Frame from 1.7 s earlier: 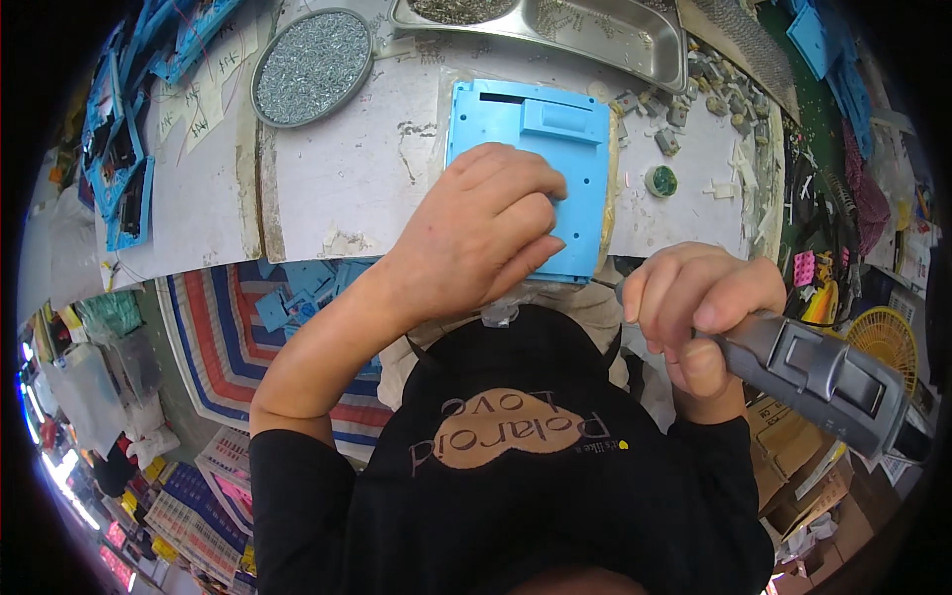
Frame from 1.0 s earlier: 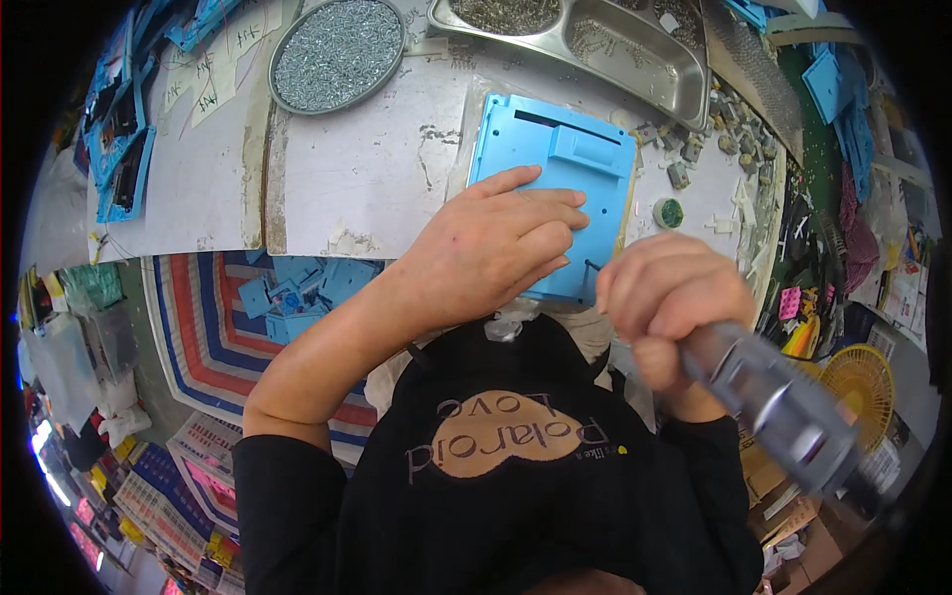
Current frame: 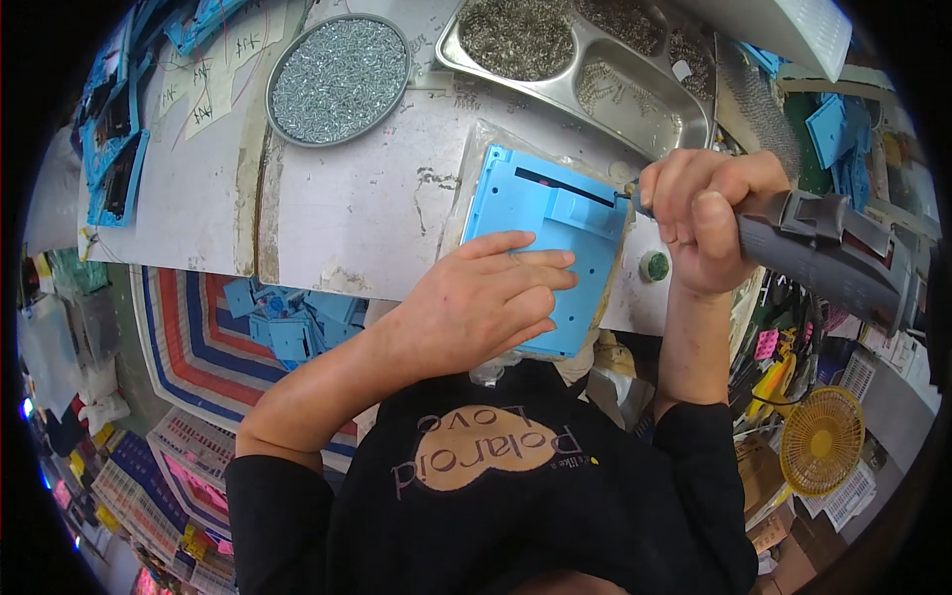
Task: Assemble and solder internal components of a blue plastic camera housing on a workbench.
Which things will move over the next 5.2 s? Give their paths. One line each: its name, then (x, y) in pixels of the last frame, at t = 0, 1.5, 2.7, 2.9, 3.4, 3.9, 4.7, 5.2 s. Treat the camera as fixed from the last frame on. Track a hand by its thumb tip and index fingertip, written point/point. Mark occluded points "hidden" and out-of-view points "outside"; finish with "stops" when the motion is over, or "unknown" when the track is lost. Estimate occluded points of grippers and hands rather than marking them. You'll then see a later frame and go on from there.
closed blue plastic housing: (541, 250) (520, 261) (520, 261) (520, 261) (520, 261) (520, 261) (540, 266) (540, 261)
gray electric screwdriver: (796, 245) (682, 62) (734, 383) (704, 404) (486, 478) (571, 527) (806, 421) (793, 397)
left hand: (544, 327)/(536, 312) (357, 99)/(347, 106) (470, 280)/(462, 266) (460, 297)/(456, 287) (448, 292)/(427, 289) (458, 320)/(455, 308) (536, 305)/(582, 282) (540, 296)/(580, 270)
right hand: (694, 203)/(719, 185) (513, 59)/(535, 60) (676, 518)/(635, 399) (621, 506)/(588, 394) (421, 376)/(451, 337) (493, 517)/(526, 426) (788, 384)/(802, 345) (741, 345)/(740, 336)

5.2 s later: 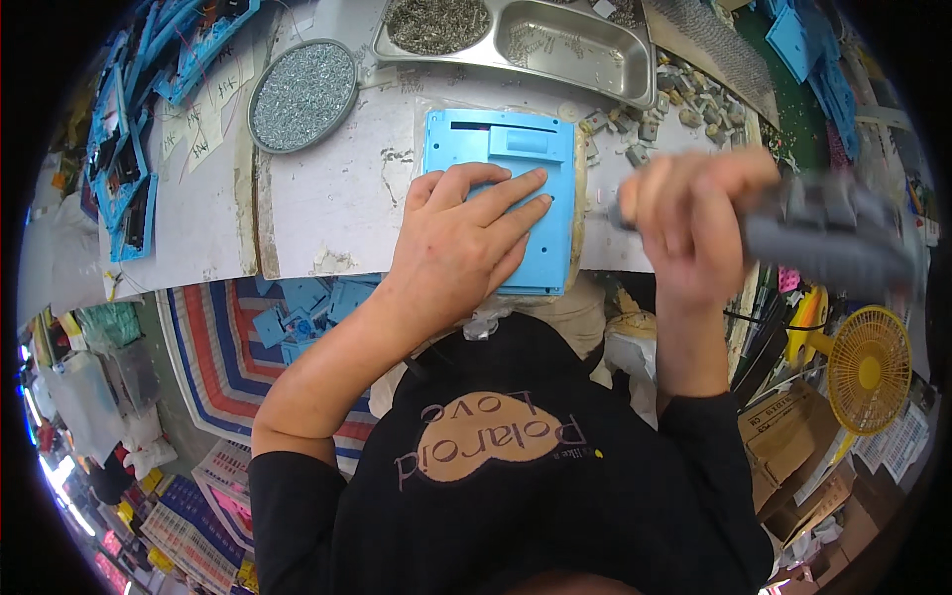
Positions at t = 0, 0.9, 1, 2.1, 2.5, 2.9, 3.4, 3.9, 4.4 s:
gray electric screwdriver: (781, 231) (807, 74) (802, 67) hidden hidden hidden hidden hidden hidden
open blue housing with brown circuit board: hidden hidden hidden (332, 71) (538, 209) (498, 203) (499, 199) (500, 198) (500, 187)
left hand: (514, 238)/(545, 203) (293, 354)/(298, 362) (260, 350)/(259, 361) (318, 187)/(288, 138) (485, 328)/(478, 293) (461, 306)/(468, 289) (516, 321)/(535, 294) (426, 321)/(412, 322) (434, 312)/(440, 292)
right hand: (699, 199)/(700, 195) (736, 53)/(734, 34) (740, 55)/(739, 36) (462, 166)/(399, 154) (584, 192)/(569, 159) (558, 192)/(577, 127) (546, 378)/(532, 355) (462, 312)/(448, 276) (481, 291)/(485, 274)

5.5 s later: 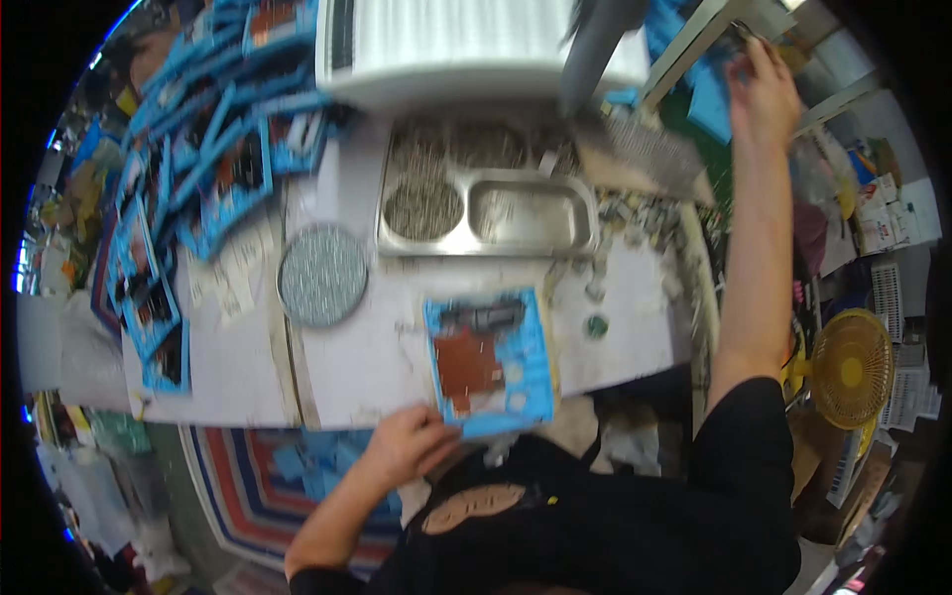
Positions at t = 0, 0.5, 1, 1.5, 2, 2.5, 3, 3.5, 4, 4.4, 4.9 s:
white plastic latch with stem: hidden hidden hidden hidden hidden (561, 403) (553, 411) (576, 377) (526, 372) (520, 374) (534, 372)
small metal spring: hidden hidden hidden hidden hidden (505, 384) (526, 411) hidden hidden hidden hidden
left hand: (446, 446)/(449, 434) (454, 445)/(457, 430) (447, 446)/(453, 431) (467, 395)/(476, 376) (521, 195)/(512, 188) (504, 392)/(501, 359) (524, 412)/(522, 389) (510, 353)/(507, 346) (494, 364)/(492, 358) (498, 376)/(499, 368) (486, 374)/(487, 369)
right hand: (722, 36)/(722, 31) (533, 399)/(525, 390) (531, 412)/(520, 398) (681, 280)/(689, 275) (698, 295)/(705, 293) (572, 418)/(573, 390) (572, 414)/(568, 393) (584, 389)/(584, 364) (550, 379)/(540, 362) (536, 382)/(534, 370) (684, 252)/(692, 245)

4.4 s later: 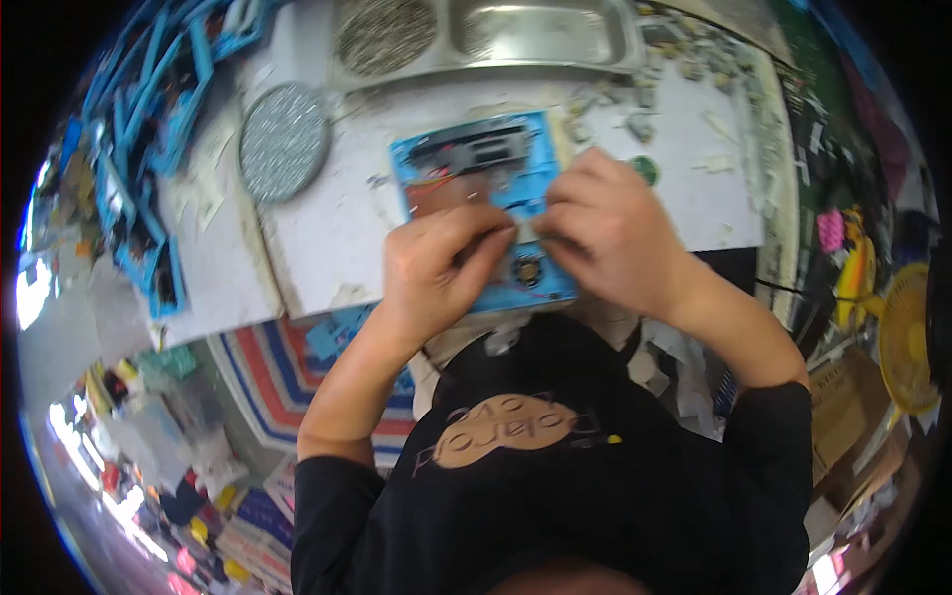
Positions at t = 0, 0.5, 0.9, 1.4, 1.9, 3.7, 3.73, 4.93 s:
small silver motor: hidden (761, 107) (759, 117) (696, 178) (758, 204) (572, 248) (571, 249) (592, 270)
left hand: (499, 235)/(500, 223) (483, 233)/(483, 225) (505, 218)/(499, 185) (677, 183)/(674, 176) outside (552, 281)/(529, 243) (553, 280)/(530, 244) (540, 294)/(525, 277)
right hand: (555, 244)/(550, 227) (753, 104)/(763, 100) (751, 122)/(759, 117) (678, 207)/(695, 144) (732, 224)/(758, 170) (576, 282)/(552, 218) (574, 285)/(554, 218) (592, 284)/(593, 259)

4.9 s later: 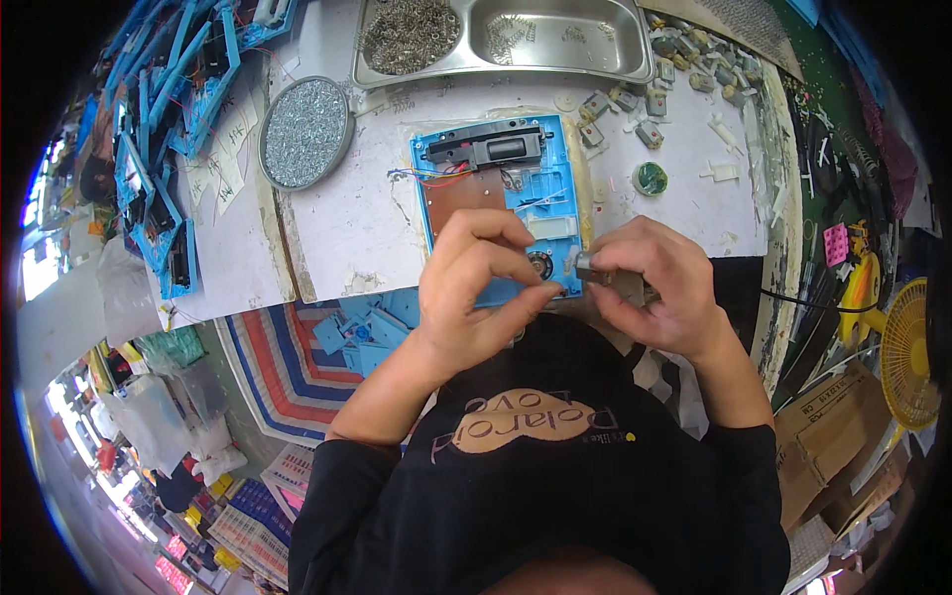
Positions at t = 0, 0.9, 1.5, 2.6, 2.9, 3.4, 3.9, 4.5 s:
small silver motor: (598, 269) (637, 171) (585, 194) (555, 189) (555, 186) hidden hidden hidden
left hand: (546, 289)/(533, 271) (551, 228)/(556, 209) (506, 249)/(517, 233) (461, 224)/(454, 218) (451, 220)/(445, 214) (454, 218)/(449, 211) (508, 198)/(515, 167) (487, 202)/(483, 169)
right hand: (598, 283)/(598, 257) (639, 190)/(637, 151) (591, 209)/(591, 175) (571, 195)/(571, 172) (573, 194)/(572, 175) (489, 198)/(471, 182) (545, 188)/(548, 173) (547, 189)/(554, 175)

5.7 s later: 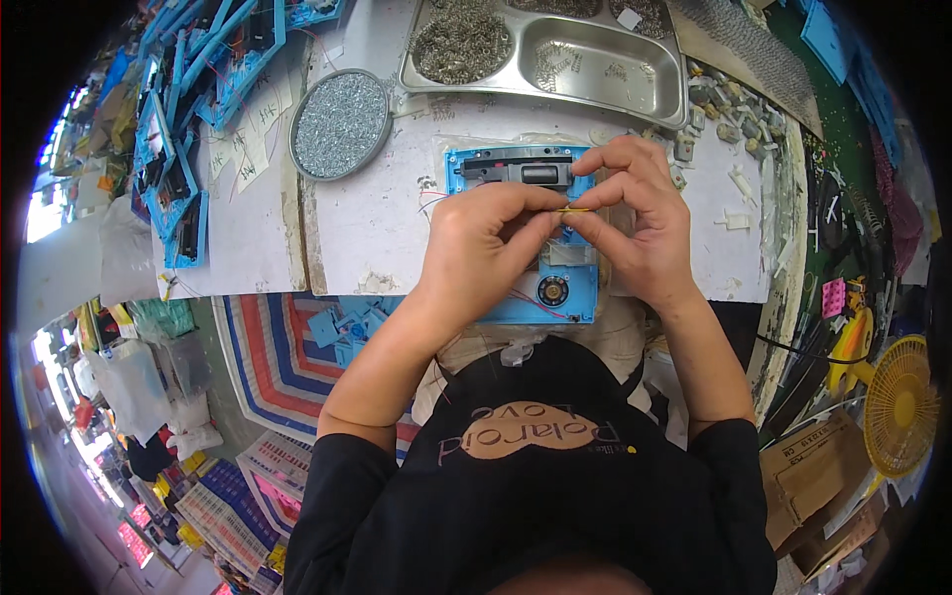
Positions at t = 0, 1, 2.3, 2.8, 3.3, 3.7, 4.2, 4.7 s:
black-handled soldering iron: hidden hidden (680, 291) (683, 290) (685, 289) (690, 295) (677, 305) (669, 309)
right hand: (571, 217)/(583, 209) (879, 259)/(870, 267) (648, 286)/(668, 260) (651, 283)/(673, 259) (655, 282)/(675, 256) (661, 288)/(682, 264) (648, 301)/(668, 276) (641, 300)/(662, 278)

